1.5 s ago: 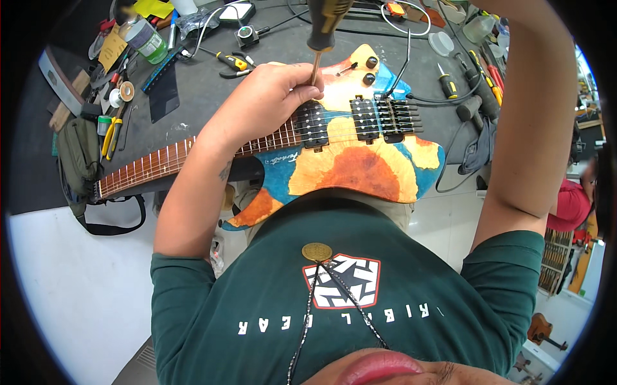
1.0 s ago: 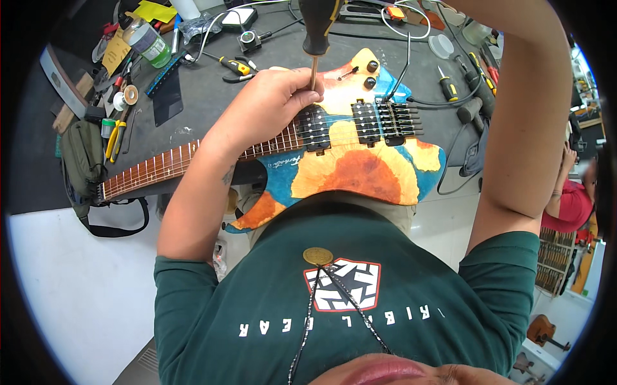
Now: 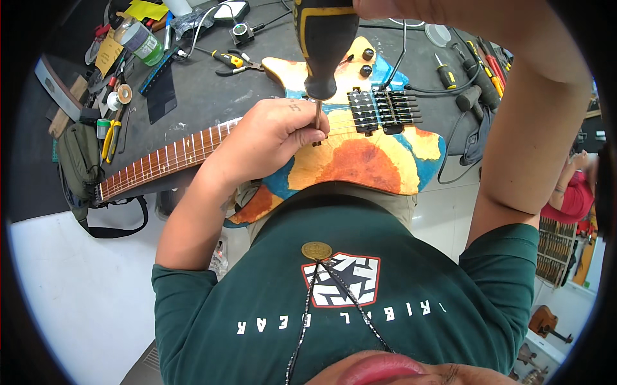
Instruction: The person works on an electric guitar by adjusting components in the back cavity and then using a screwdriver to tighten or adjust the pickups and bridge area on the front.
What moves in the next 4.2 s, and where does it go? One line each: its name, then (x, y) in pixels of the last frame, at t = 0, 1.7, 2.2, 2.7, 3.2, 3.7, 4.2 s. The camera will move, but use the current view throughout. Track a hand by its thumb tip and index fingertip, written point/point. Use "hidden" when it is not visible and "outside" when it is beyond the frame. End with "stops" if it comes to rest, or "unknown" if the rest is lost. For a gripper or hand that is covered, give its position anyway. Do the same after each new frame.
black and yellow screwdriver: (322, 63) (345, 94) (338, 72) (319, 62) (300, 68) (306, 73) (278, 44)
left hand: (318, 134)/(318, 130) (305, 139)/(302, 104) (301, 136)/(303, 104) (317, 127)/(317, 122) (310, 130)/(315, 126) (310, 133)/(316, 130) (308, 115)/(316, 111)
right hand: outside (371, 99)/(360, 55) (372, 89)/(366, 43) (346, 38)/outside (341, 11)/outside (335, 12)/outside outside

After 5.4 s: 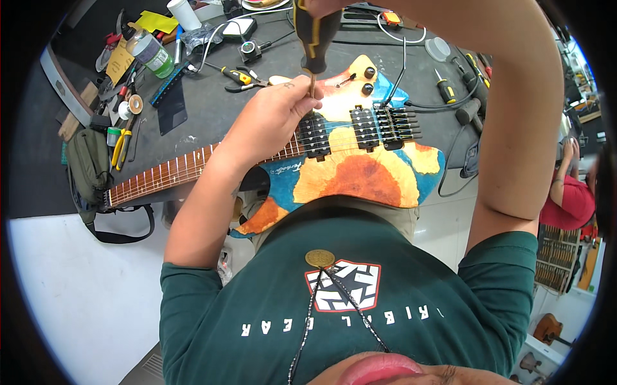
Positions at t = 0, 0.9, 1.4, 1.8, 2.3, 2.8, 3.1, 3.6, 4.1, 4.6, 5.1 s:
black and yellow screwdriver: (315, 48) (313, 43) (218, 55) (200, 60) (188, 57) (209, 55) (205, 61) (182, 59) (240, 42) (239, 43) (248, 46)
left hand: (313, 97)/(311, 96) (315, 99)/(315, 99) (290, 88)/(299, 90) (278, 89)/(289, 88) (265, 83)/(275, 83) (273, 91)/(280, 91) (274, 94)/(281, 94) (258, 86)/(266, 81) (296, 89)/(300, 91) (295, 87)/(298, 86) (296, 84)/(298, 85)
right hand: (311, 0)/outside outside (472, 338)/(451, 347) (464, 344)/(457, 359) (388, 67)/(389, 63) (364, 81)/(365, 77) (365, 83)/(364, 77) (364, 70)/(365, 64) (364, 96)/(363, 90) (341, 152)/(333, 109) (326, 149)/(322, 115)

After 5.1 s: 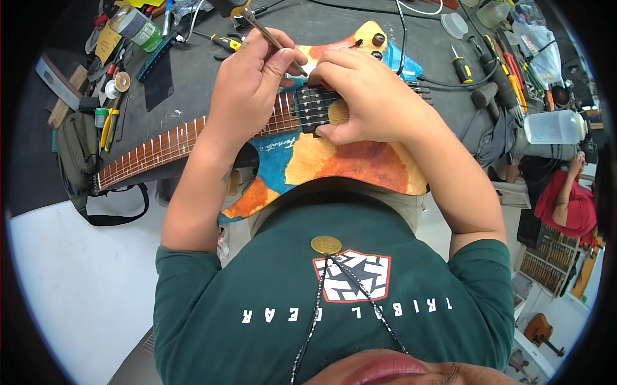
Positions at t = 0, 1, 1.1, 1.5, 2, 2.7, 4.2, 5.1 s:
black and yellow screwdriver: (234, 7) (303, 10) (309, 15) (302, 1) (295, 11) (282, 2) outside outside
left hand: (290, 48)/(294, 49) (311, 68)/(301, 70) (309, 71)/(299, 74) (293, 92)/(294, 73) (283, 108)/(299, 85) (267, 115)/(295, 88) (265, 118)/(295, 89) (272, 120)/(297, 93)
right hand: (325, 124)/(322, 85) (351, 58)/(346, 39) outside outside (303, 17)/outside outside outside outside

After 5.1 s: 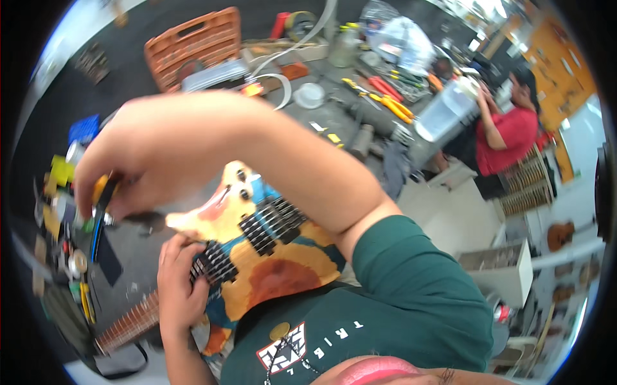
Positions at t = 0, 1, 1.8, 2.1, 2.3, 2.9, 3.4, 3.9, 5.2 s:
black and yellow screwdriver: (135, 216) (158, 227) (131, 236) (133, 244) (141, 237) (131, 228) (146, 233) (145, 237) (136, 235)
right hand: (121, 221)/(99, 216) (123, 233)/(100, 226) (139, 229)/(89, 237) (128, 228)/(91, 233) (141, 211)/(103, 211) (121, 251)/(99, 250) (115, 235)/(86, 252) (118, 252)/(89, 249) (127, 228)/(91, 246)

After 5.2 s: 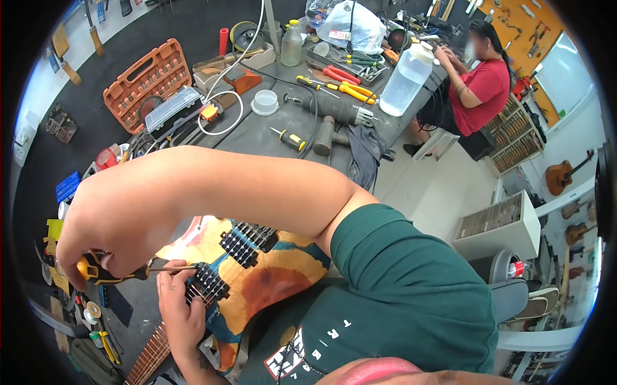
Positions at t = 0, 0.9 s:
right hand: (118, 268)/(93, 289) (116, 280)/(88, 256)

